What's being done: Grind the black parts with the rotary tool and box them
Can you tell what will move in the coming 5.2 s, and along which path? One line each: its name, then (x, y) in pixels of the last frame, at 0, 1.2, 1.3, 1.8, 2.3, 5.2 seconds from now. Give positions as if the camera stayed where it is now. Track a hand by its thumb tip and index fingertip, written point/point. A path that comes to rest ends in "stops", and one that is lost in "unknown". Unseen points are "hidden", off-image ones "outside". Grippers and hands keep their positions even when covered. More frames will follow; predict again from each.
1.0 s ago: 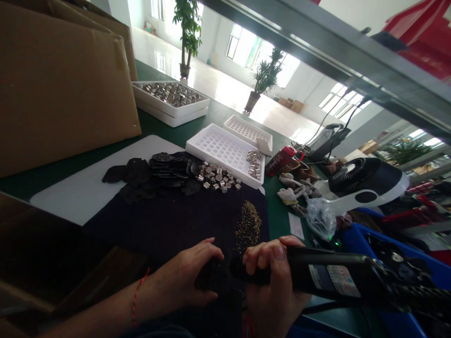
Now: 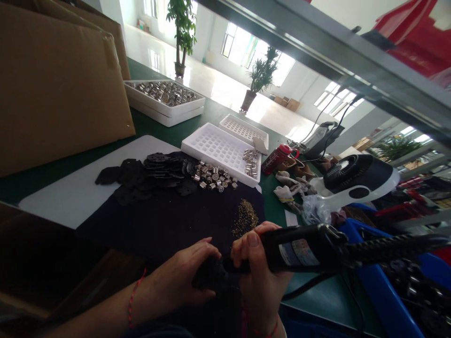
black electric rotary tool: (276, 251) (338, 274) (338, 274) (351, 288) (302, 267) (313, 263)
left hand: (206, 293)/(219, 264) (195, 284)/(217, 257) (195, 284)/(216, 257) (198, 288)/(217, 257) (203, 297)/(219, 257) (214, 192)/(213, 188)
right hand: (249, 231)/(257, 230) (320, 245)/(324, 249) (320, 245)/(324, 249) (327, 256)/(329, 256) (278, 239)/(280, 238) (303, 257)/(294, 255)

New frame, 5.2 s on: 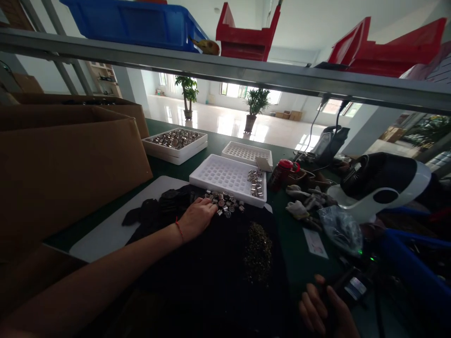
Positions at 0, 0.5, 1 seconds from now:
left hand: (221, 219)/(220, 215) (215, 296)/(228, 296) (214, 311)/(234, 274)

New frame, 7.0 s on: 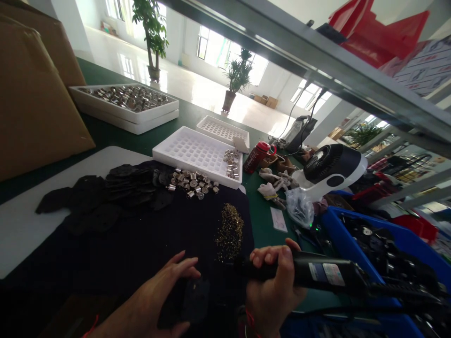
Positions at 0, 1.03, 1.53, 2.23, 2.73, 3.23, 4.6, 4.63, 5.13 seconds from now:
black electric rotary tool: (300, 269) (282, 283) (270, 284) (300, 299) (301, 274) (292, 265) (292, 292) stops
left hand: (167, 313)/(195, 264) (177, 319)/(197, 263) (179, 318)/(197, 263) (180, 319)/(198, 266) (176, 312)/(198, 267) (174, 314)/(197, 266) (179, 321)/(197, 275) (179, 321)/(196, 276) (178, 322)/(192, 293)
right hand: (285, 243)/(288, 241) (261, 253)/(263, 247) (243, 252)/(247, 259) (268, 261)/(276, 251) (282, 246)/(286, 245) (275, 238)/(278, 238) (273, 264)/(273, 263) stops

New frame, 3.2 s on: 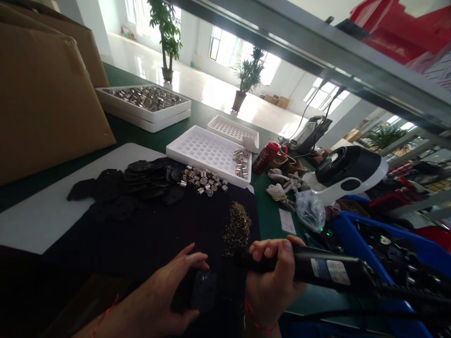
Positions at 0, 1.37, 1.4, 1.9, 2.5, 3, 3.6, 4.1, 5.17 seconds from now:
black electric rotary tool: (302, 265) (301, 290) (301, 290) (300, 291) (300, 291) (307, 291) (291, 268) (292, 268) (264, 259)
left hand: (182, 303)/(206, 259) (187, 309)/(205, 267) (187, 310)/(205, 269) (186, 310)/(200, 284) (186, 312)/(201, 291) (188, 311)/(206, 270) (187, 313)/(207, 260) (187, 313)/(208, 260) (191, 314)/(208, 266)
right hand: (284, 237)/(288, 238) (282, 261)/(282, 261) (281, 262)/(282, 261) (280, 263)/(280, 261) (280, 263)/(281, 263) (285, 260)/(286, 260) (275, 244)/(275, 247) (276, 244)/(276, 247) unknown

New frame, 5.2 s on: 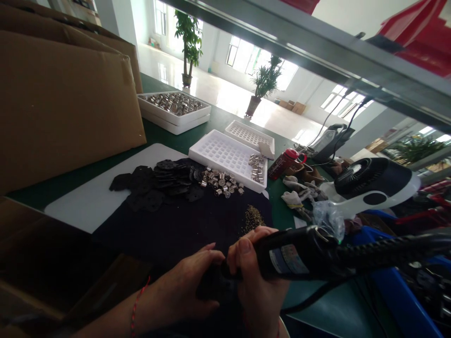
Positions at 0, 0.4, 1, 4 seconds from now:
black electric rotary tool: (288, 260) (277, 254) (309, 283) (335, 288)
left hand: (208, 306)/(226, 263) (209, 304)/(225, 265) (208, 304)/(225, 266) (206, 187)/(207, 185)

